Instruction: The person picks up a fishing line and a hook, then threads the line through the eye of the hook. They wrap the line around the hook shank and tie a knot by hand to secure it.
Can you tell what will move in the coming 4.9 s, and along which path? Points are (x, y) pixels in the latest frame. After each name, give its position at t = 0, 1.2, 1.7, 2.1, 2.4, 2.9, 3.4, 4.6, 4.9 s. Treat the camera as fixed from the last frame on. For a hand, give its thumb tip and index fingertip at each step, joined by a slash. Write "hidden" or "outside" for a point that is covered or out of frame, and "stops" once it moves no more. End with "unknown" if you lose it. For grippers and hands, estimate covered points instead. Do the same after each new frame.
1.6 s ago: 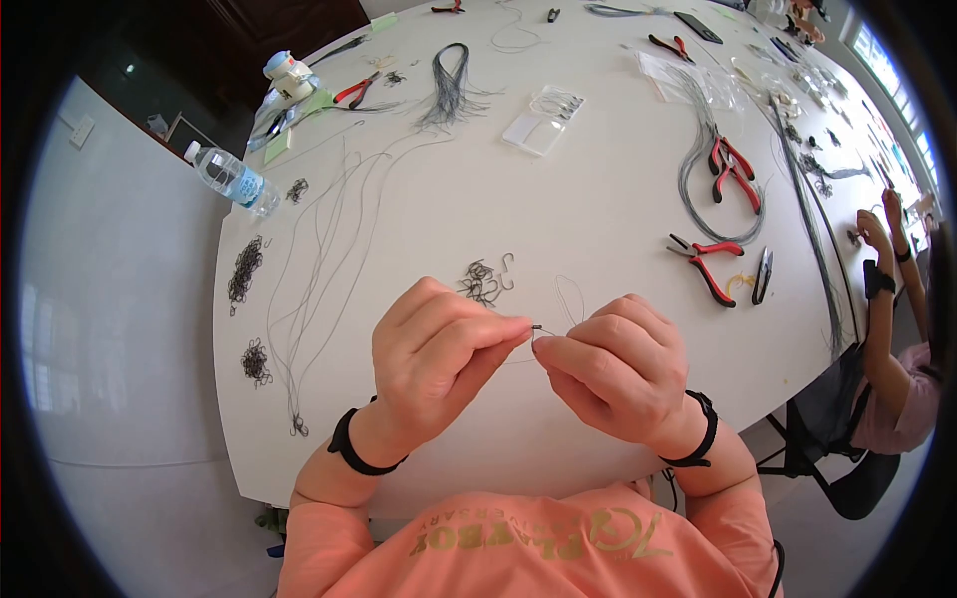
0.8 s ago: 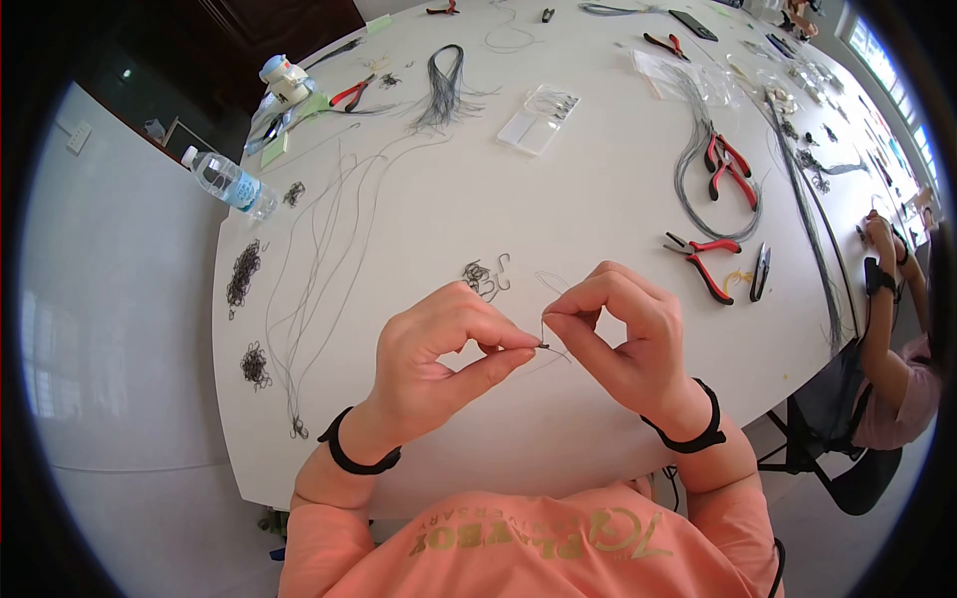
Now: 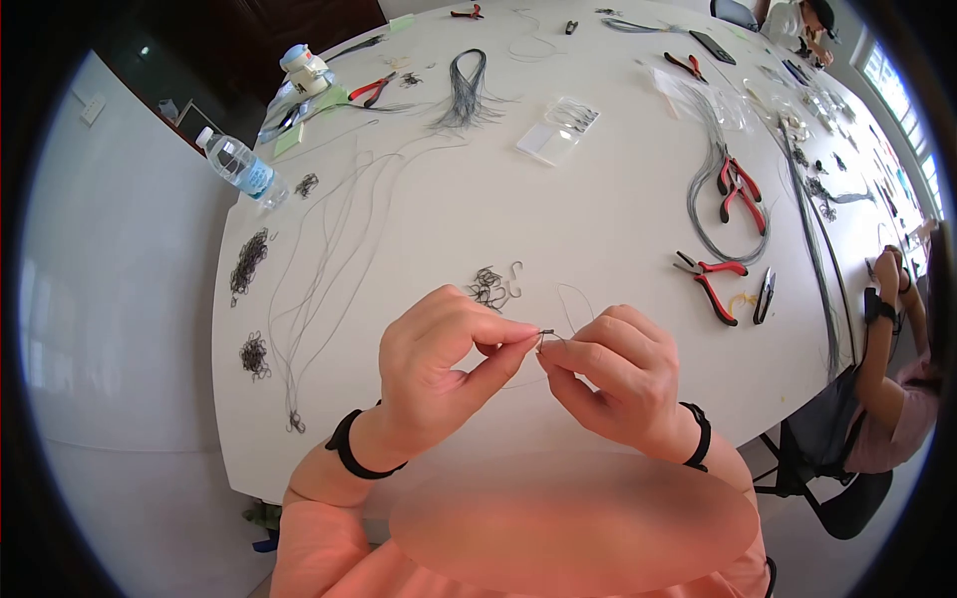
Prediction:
black fishing hook: (540, 332) (557, 346) (544, 328) (539, 318) (550, 333) (565, 353) (554, 344) (561, 345) (567, 357)
thin gray fishing line: (565, 321) (559, 321) (558, 307) (551, 333) (565, 321) (570, 320) (543, 311) (559, 316) (565, 328)
left hand: (525, 335)/(527, 331) (538, 349)/(539, 345) (528, 333)/(527, 333) (515, 322)/(521, 325) (524, 334)/(535, 335) (534, 356)/(544, 357) (532, 350)/(531, 351) (534, 347)/(539, 349) (540, 358)/(543, 360)
right hand: (554, 355)/(555, 356) (566, 323)/(572, 320) (553, 342)/(558, 345) (553, 362)/(551, 363) (578, 353)/(572, 350) (584, 319)/(588, 317) (562, 327)/(574, 328) (578, 342)/(583, 342) (581, 326)/(585, 325)

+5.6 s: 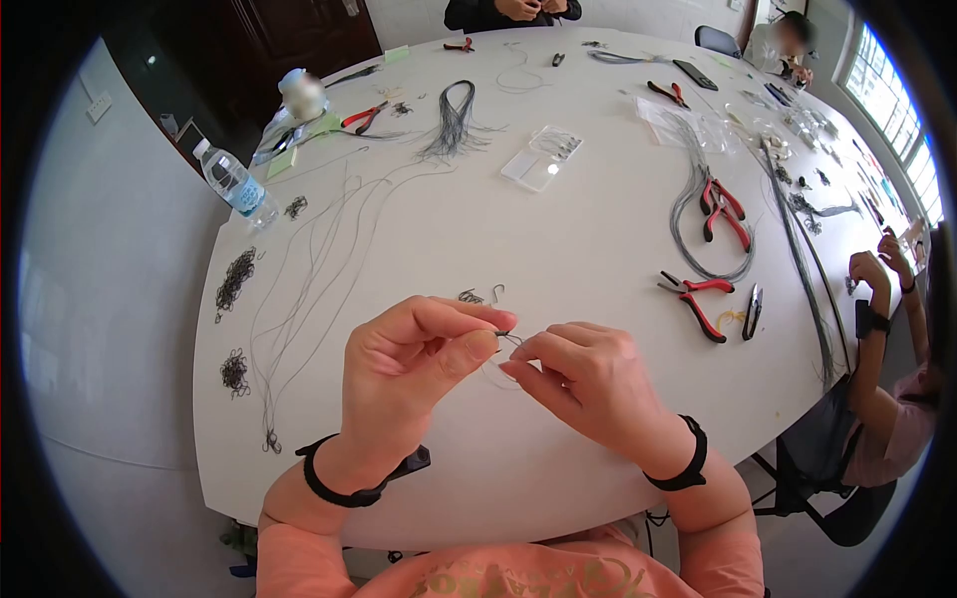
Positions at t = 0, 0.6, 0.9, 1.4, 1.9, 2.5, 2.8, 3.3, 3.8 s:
black fishing hook: (498, 333) (422, 319) (493, 329) (519, 345) (531, 359) stops
thin gray fishing line: (514, 344) (511, 383) (533, 401) (562, 376) (543, 314) stops
left hand: (487, 341)/(480, 339) (404, 308)/(408, 323) (475, 335)/(471, 329) (500, 348)/(501, 342) (513, 360)/(519, 351) stops
right hand: (515, 372)/(536, 367) (542, 411)/(561, 377) (547, 380)/(567, 310) (599, 372)/(582, 351) (552, 368)/(554, 358) stops

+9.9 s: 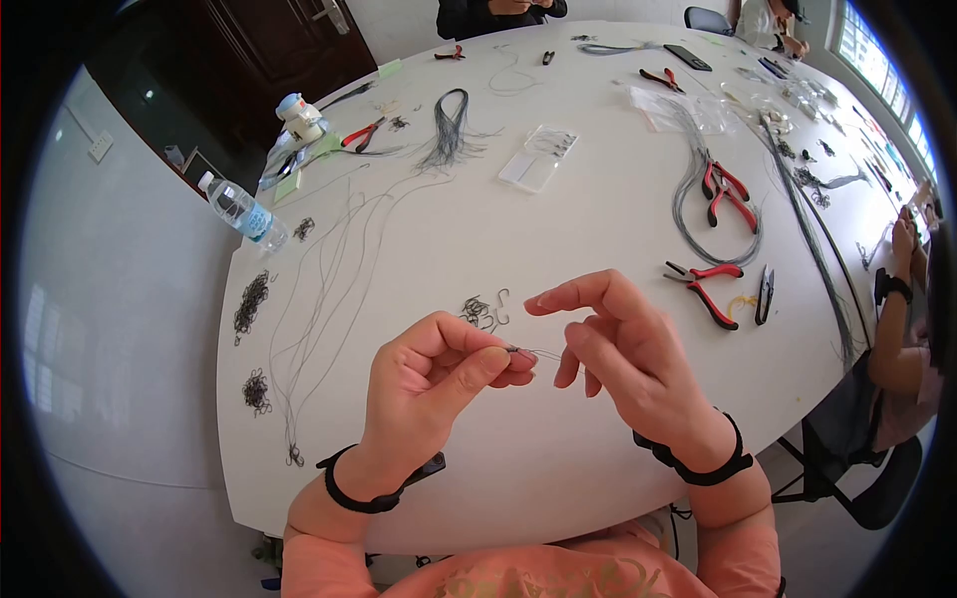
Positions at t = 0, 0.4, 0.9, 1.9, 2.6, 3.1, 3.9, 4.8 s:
black fishing hook: (510, 350) (523, 355) (526, 358) (523, 357) (531, 356) (515, 337) (499, 318) (503, 324)
thin gray fishing line: (550, 356) (526, 331) (535, 351) (527, 339) (550, 338) (561, 325) (629, 281) (582, 341)
left hand: (497, 355)/(495, 350) (503, 359)/(500, 352) (512, 365)/(507, 359) (508, 361)/(502, 357) (519, 361)/(508, 360) (500, 343)/(495, 343) (483, 325)/(479, 326) (489, 332)/(483, 332)
right hand: (575, 327)/(557, 320) (544, 368)/(556, 345) (547, 369)/(565, 367) (539, 367)/(556, 355) (555, 367)/(559, 363) (601, 327)/(620, 337) (833, 217)/(846, 228) (792, 239)/(798, 210)

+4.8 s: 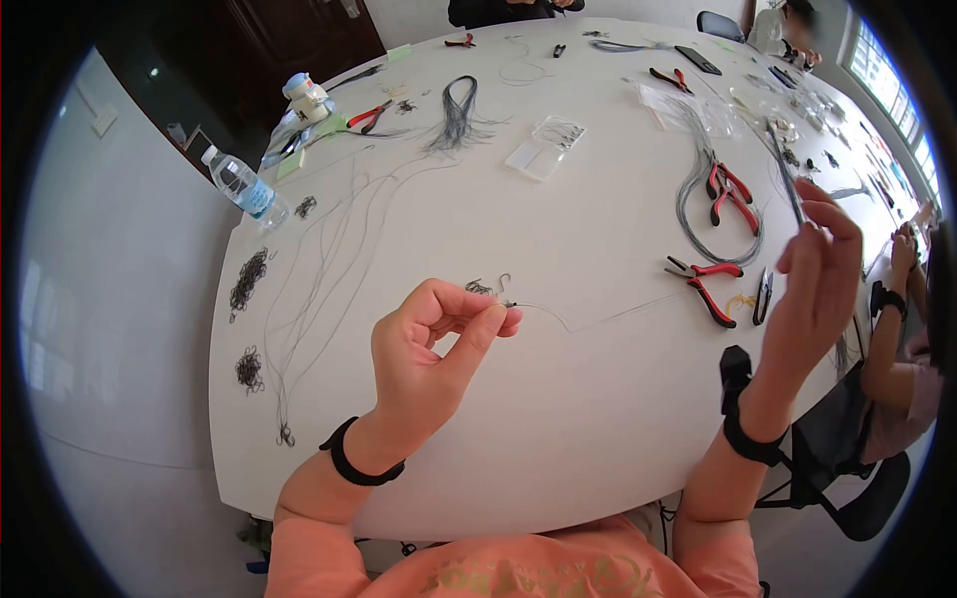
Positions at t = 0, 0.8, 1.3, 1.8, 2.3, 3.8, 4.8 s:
black fishing hook: (508, 305) (513, 319) (490, 297) (486, 297) (482, 296) (538, 344) (529, 336)
thin gray fishing line: (586, 326) (574, 307) (592, 285) (601, 282) (607, 275) (627, 281) (623, 283)
left hand: (493, 312)/(487, 312) (500, 323)/(494, 321) (476, 297)/(474, 300) unknown
right hand: (796, 239)/(802, 211) (619, 308)/(624, 315) (668, 285)/(676, 293) (682, 279)/(688, 284) (688, 277)/(697, 280) (560, 350)/(563, 342) (556, 348)/(561, 339)

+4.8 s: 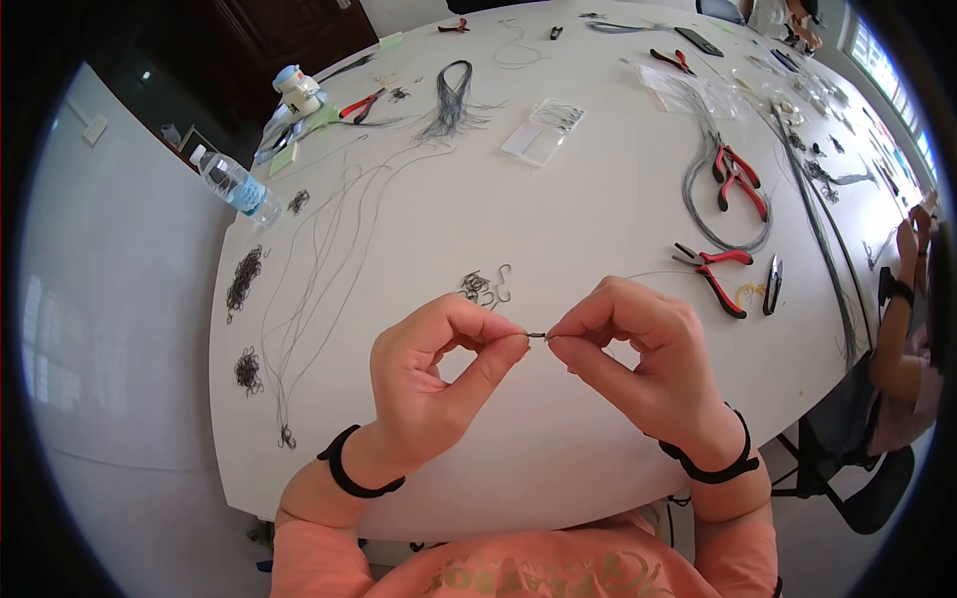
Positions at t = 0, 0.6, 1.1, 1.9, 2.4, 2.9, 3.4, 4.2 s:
thin gray fishing line: (631, 277) (586, 325) (626, 276) (618, 282) (626, 286) (613, 291) (540, 367) (549, 388)
left hand: (514, 347)/(509, 341) (518, 337)/(515, 333) (517, 341)/(513, 337) (516, 348)/(518, 344) (516, 339)/(519, 325) (522, 352)/(524, 341) (487, 326)/(495, 303) (524, 347)/(528, 330)

